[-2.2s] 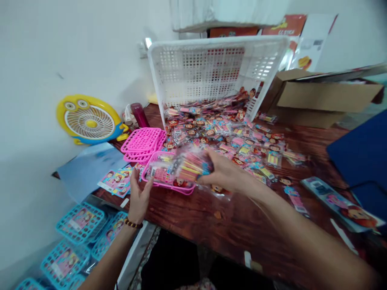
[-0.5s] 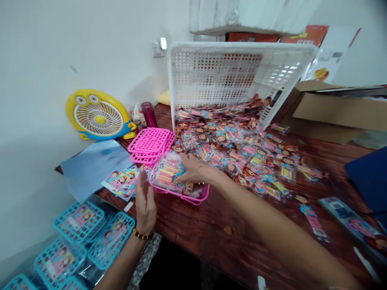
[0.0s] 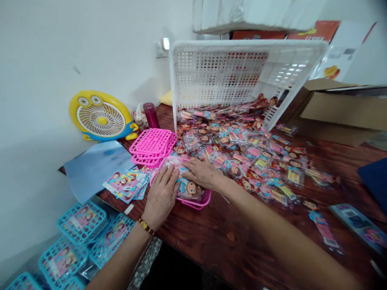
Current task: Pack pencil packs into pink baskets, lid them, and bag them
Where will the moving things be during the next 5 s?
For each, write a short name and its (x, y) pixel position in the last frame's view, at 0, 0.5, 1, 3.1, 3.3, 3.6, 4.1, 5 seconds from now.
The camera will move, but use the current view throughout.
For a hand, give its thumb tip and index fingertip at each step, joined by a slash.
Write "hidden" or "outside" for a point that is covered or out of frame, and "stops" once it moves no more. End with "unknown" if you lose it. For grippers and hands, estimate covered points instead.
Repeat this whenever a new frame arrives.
bunch of pencil packs: (181, 179) (189, 178) (189, 181) hidden hidden hidden (189, 184) (189, 184)
pink plastic basket: (184, 192) (192, 194) (188, 191) hidden hidden hidden (188, 194) (188, 194)
left hand: (179, 184)/(181, 171) (184, 182)/(180, 170) (183, 190)/(186, 181) unknown
right hand: (182, 175)/(182, 167) (191, 175)/(192, 162) (195, 179)/(193, 168) unknown

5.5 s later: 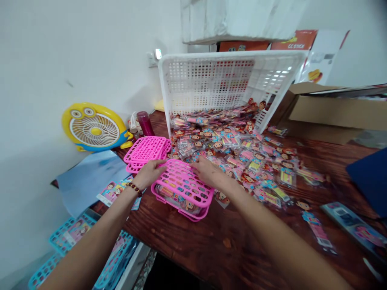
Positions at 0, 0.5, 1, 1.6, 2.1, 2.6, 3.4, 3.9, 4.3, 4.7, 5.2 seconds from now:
pink plastic basket: (181, 201) (181, 201) (181, 201) (181, 201) (181, 201) (181, 201) (181, 201) (181, 201) (181, 201) (182, 203) (182, 219)
pink perforated basket lid: (183, 184) (180, 185) (178, 185) (182, 183) (186, 183) (186, 184) (186, 184) (186, 184) (186, 188) (184, 189) (186, 209)
left hand: (169, 167)/(167, 162) (170, 170)/(167, 164) (168, 172)/(166, 165) (167, 173)/(167, 167) (166, 174)/(167, 167) (167, 173)/(168, 168) (165, 175)/(163, 165) (165, 176)/(162, 166) (165, 177)/(163, 167) (165, 179)/(164, 169) (168, 188)/(171, 174)
right hand: (193, 170)/(190, 171) (181, 191)/(183, 177) (176, 206)/(177, 180) (187, 196)/(181, 185) (170, 232)/(173, 203) (159, 229)/(164, 200) (169, 229)/(173, 203) (182, 240)/(174, 224) (187, 199)/(189, 181) (183, 205)/(187, 182) (184, 220)/(189, 196)

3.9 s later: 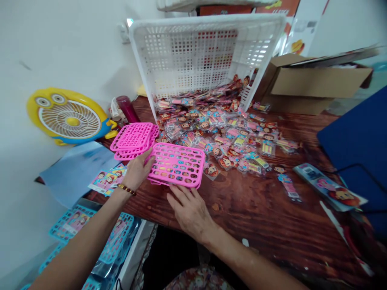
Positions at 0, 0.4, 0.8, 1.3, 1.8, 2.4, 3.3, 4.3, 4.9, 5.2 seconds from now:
pink plastic basket: (175, 176) (175, 176) (173, 180) (175, 191) (180, 186) (182, 186) (188, 181) (182, 181) (180, 178) (179, 182)
pink perforated basket lid: (176, 164) (175, 165) (174, 167) (177, 183) (179, 185) (181, 185) (185, 182) (181, 182) (179, 179) (179, 183)
left hand: (155, 157)/(151, 149) (154, 158)/(152, 150) (155, 160)/(153, 151) (158, 168)/(161, 155) (157, 171)/(160, 156) (159, 170)/(161, 157) (174, 158)/(178, 152) (173, 160)/(171, 161) (171, 158)/(171, 160) (171, 157)/(170, 162)
right hand: (175, 208)/(167, 197) (177, 174)/(177, 158) (173, 180)/(176, 160) (175, 192)/(179, 172) (186, 182)/(189, 165) (195, 164)/(191, 162) (201, 165)/(193, 163) (201, 164)/(191, 162) (200, 165)/(191, 162) (198, 165)/(194, 167)

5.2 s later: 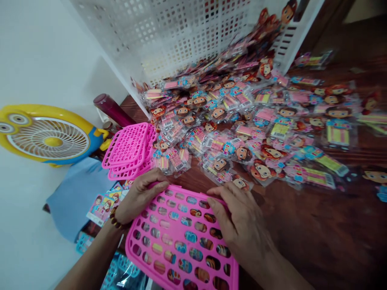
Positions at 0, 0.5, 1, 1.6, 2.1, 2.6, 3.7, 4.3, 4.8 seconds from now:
pink plastic basket: (181, 243) (184, 241) (197, 254) (197, 255) (204, 269) (205, 274) (210, 272) stops
pink perforated basket lid: (183, 238) (184, 232) (189, 232) (190, 232) (198, 241) (192, 245) stops
left hand: (168, 182)/(168, 189) (166, 184)/(168, 182) (185, 220)/(189, 194) (187, 220)/(192, 192) (187, 222)/(186, 192) (204, 251)/(215, 219) (213, 256)/(217, 220) (213, 261)/(216, 223) (214, 266)/(220, 230)
right hand: (213, 197)/(207, 199) (210, 187)/(210, 196) (199, 173)/(212, 188) (200, 169)/(206, 177) (248, 263)/(245, 221) (230, 230)/(232, 203) (226, 232)/(222, 207) (222, 204)/(226, 205) (220, 219)/(223, 205)

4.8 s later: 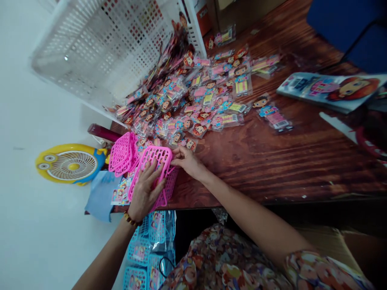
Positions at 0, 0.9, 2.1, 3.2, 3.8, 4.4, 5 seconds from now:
pink plastic basket: (165, 184) (164, 183) (165, 181) (161, 182) (148, 183) (154, 180) (153, 183)
left hand: (165, 180)/(165, 164) (163, 180)/(164, 165) (160, 181)/(161, 166) (159, 171)/(154, 160) (157, 175)/(152, 160) (148, 177)/(142, 165) (126, 172)/(131, 170)
right hand: (170, 162)/(170, 155) (165, 152)/(169, 154) (166, 185)/(167, 187) (157, 160)/(163, 164) (158, 178)/(158, 162) (159, 164)/(156, 160) (151, 191)/(146, 174)

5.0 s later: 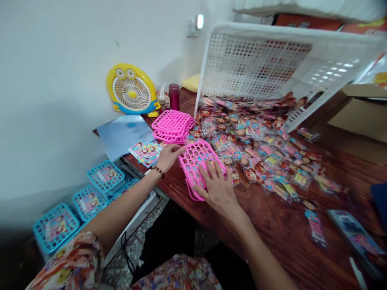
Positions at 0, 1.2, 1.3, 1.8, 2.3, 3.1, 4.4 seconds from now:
pink plastic basket: (197, 179) (197, 177) (196, 177) (196, 179) (197, 188) (198, 184) (207, 171)
pink perforated basket lid: (201, 168) (200, 169) (199, 168) (201, 170) (199, 185) (199, 182) (206, 171)
left hand: (182, 148)/(182, 149) (191, 187)/(180, 156) (190, 188)/(178, 156) (180, 148)/(185, 145) (179, 174)/(183, 171) (196, 154)/(200, 156) (205, 162)/(209, 164)
right hand: (195, 185)/(199, 167) (197, 190)/(199, 169) (197, 190)/(199, 170) (195, 193)/(199, 169) (209, 199)/(211, 172) (207, 201)/(210, 172) (220, 180)/(218, 172)

